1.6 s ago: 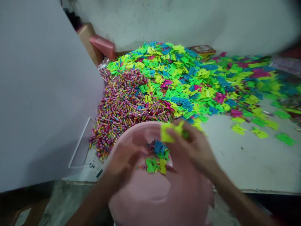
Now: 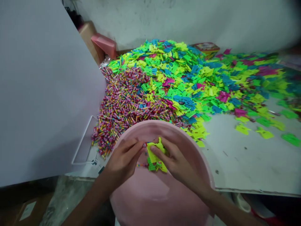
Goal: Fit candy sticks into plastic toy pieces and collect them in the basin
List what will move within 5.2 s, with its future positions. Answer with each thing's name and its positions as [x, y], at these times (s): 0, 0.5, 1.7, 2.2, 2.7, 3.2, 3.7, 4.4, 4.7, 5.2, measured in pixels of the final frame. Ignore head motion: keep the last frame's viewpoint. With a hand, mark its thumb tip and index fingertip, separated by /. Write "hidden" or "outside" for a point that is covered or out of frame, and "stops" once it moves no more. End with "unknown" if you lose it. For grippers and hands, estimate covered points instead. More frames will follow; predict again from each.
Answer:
yellow plastic toy piece: [155, 151] [156, 152] [153, 164] stops
pink wrapped candy stick: [143, 146] [147, 149] [145, 156] [145, 156] [145, 156] [145, 156] [145, 156] [145, 156] [145, 156] hidden
yellow plastic toy piece: hidden hidden [191, 121] [178, 125] [161, 141] [160, 143] [158, 145] [160, 146] [159, 147] [155, 151]
pink wrapped candy stick: hidden hidden hidden [111, 113] [144, 133] [143, 135] [142, 136] [143, 137] [143, 140] [140, 146]
left hand: [144, 151]/[149, 143] [154, 160]/[149, 147] [119, 133]/[118, 133] [119, 114]/[117, 114] [151, 132]/[157, 128] [149, 132]/[155, 131] [145, 134]/[152, 136] [146, 139]/[150, 134] [144, 142]/[149, 138] [141, 148]/[146, 145]
right hand: [151, 145]/[156, 152] [153, 146]/[154, 151] [191, 115]/[191, 118] [180, 120]/[180, 118] [160, 136]/[157, 135] [158, 138]/[160, 142] [155, 140]/[156, 143] [159, 140]/[163, 146] [158, 142]/[160, 146] [153, 145]/[157, 150]

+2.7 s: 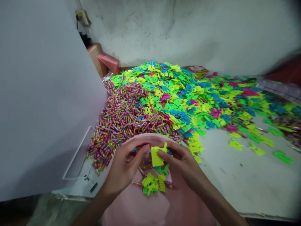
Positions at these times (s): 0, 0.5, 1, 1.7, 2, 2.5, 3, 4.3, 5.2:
yellow plastic toy piece: [159, 156] [157, 157] [155, 159] [158, 161] [157, 161] [153, 166] [151, 164] [152, 168] [152, 168]
pink wrapped candy stick: [142, 147] [141, 149] [140, 150] [141, 151] [141, 154] [138, 160] [141, 156] hidden hidden
left hand: [149, 147]/[155, 142] [147, 146]/[152, 145] [143, 148]/[149, 150] [144, 153]/[148, 148] [142, 156]/[147, 152] [139, 162]/[144, 160] [153, 176]/[142, 153] [132, 131]/[133, 129] [119, 136]/[117, 135]
right hand: [157, 151]/[155, 150] [156, 152]/[157, 157] [153, 155]/[154, 158] [156, 155]/[160, 161] [155, 156]/[158, 161] [151, 160]/[154, 165] [150, 157]/[156, 164] [174, 139]/[173, 133] [181, 140]/[180, 132]

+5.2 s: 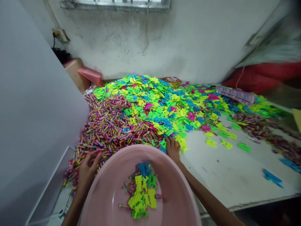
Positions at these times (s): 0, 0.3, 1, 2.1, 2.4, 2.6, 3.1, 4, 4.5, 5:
green plastic toy piece: hidden [166, 126] [153, 138] [147, 165] [146, 168] [145, 166] [144, 168] [143, 171] [142, 175] [144, 177]
pink wrapped candy stick: [95, 153] [90, 156] [113, 151] [123, 169] [123, 173] [129, 163] [130, 164] [127, 166] [127, 171] [128, 175]
left hand: [102, 153]/[100, 152] [97, 156]/[95, 155] [116, 154]/[117, 148] [127, 170]/[131, 162] [126, 173]/[131, 166] [130, 175]/[131, 159] [148, 184]/[131, 163] [127, 170]/[134, 161] [126, 178]/[129, 168] [125, 181]/[130, 172]
right hand: [166, 146]/[165, 138] [158, 128]/[161, 125] [147, 140]/[150, 141] [137, 159]/[144, 159] [136, 161]/[143, 163] [137, 158]/[142, 160] [136, 160]/[140, 162] [136, 162]/[139, 164] [135, 166]/[140, 169] [136, 173]/[141, 176]

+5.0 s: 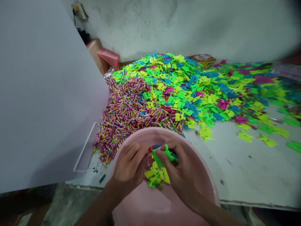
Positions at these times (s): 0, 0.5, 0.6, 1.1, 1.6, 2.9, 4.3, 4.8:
green plastic toy piece: [162, 156] [160, 155] [159, 150] [159, 152] [159, 169] stops
yellow plastic toy piece: [179, 117] [179, 117] [179, 117] [179, 117] [179, 117] [159, 148] [157, 153] [161, 148]
pink wrapped candy stick: hidden hidden hidden hidden hidden [141, 145] [147, 149] [145, 141]
left hand: [146, 156]/[151, 148] [146, 159]/[150, 149] [150, 157]/[148, 143] [160, 163]/[151, 150] [125, 133]/[127, 131] [144, 145]/[150, 140] [159, 163]/[146, 144] [144, 147]/[148, 139]
right hand: [158, 150]/[163, 154] [154, 149]/[159, 153] [155, 143]/[159, 148] [159, 142]/[161, 146] [183, 117]/[182, 118] [155, 145]/[155, 147] [152, 147]/[156, 153] [158, 142]/[160, 148]

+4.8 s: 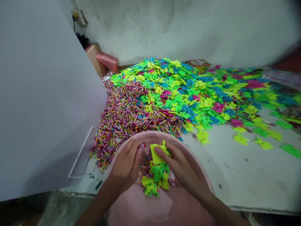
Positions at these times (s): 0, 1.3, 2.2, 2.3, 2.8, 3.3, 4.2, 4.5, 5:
yellow plastic toy piece: [159, 153] [154, 146] [145, 159] stops
yellow plastic toy piece: hidden hidden [149, 107] [149, 107] [149, 102] [149, 110] [152, 109] [152, 106] [157, 103]
pink wrapped candy stick: hidden hidden hidden hidden [135, 107] [140, 111] [142, 109] [141, 110] [141, 111]
left hand: [142, 151]/[146, 143] [157, 156]/[146, 144] [136, 117]/[134, 117] [139, 116]/[137, 114] [140, 105]/[139, 106] [144, 107]/[144, 107] [148, 108]/[146, 108] stops
right hand: [156, 146]/[158, 152] [150, 140]/[150, 144] [150, 112]/[151, 110] [149, 109]/[150, 106] [147, 100]/[149, 97] [148, 110]/[150, 108] [149, 110]/[151, 110] [149, 110]/[148, 112] [153, 108]/[153, 105]

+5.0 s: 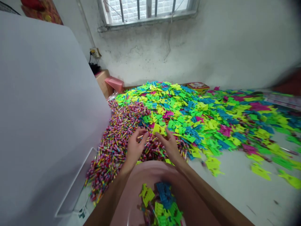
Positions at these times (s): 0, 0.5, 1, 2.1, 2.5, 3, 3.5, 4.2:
yellow plastic toy piece: [159, 130] [157, 134] [154, 136] [154, 138] [154, 139] [155, 139] stops
left hand: [149, 133]/[149, 132] [150, 134]/[149, 134] [149, 135]/[148, 136] [145, 133]/[146, 136] [146, 133]/[145, 139] [147, 133]/[145, 138] [149, 134]/[146, 139] [158, 145]/[150, 139]
right hand: [155, 133]/[156, 129] [151, 136]/[153, 135] [152, 137]/[151, 137] [149, 137]/[150, 131] [150, 137]/[149, 133] [151, 137]/[150, 135] [151, 137]/[151, 134] [153, 132]/[150, 135]

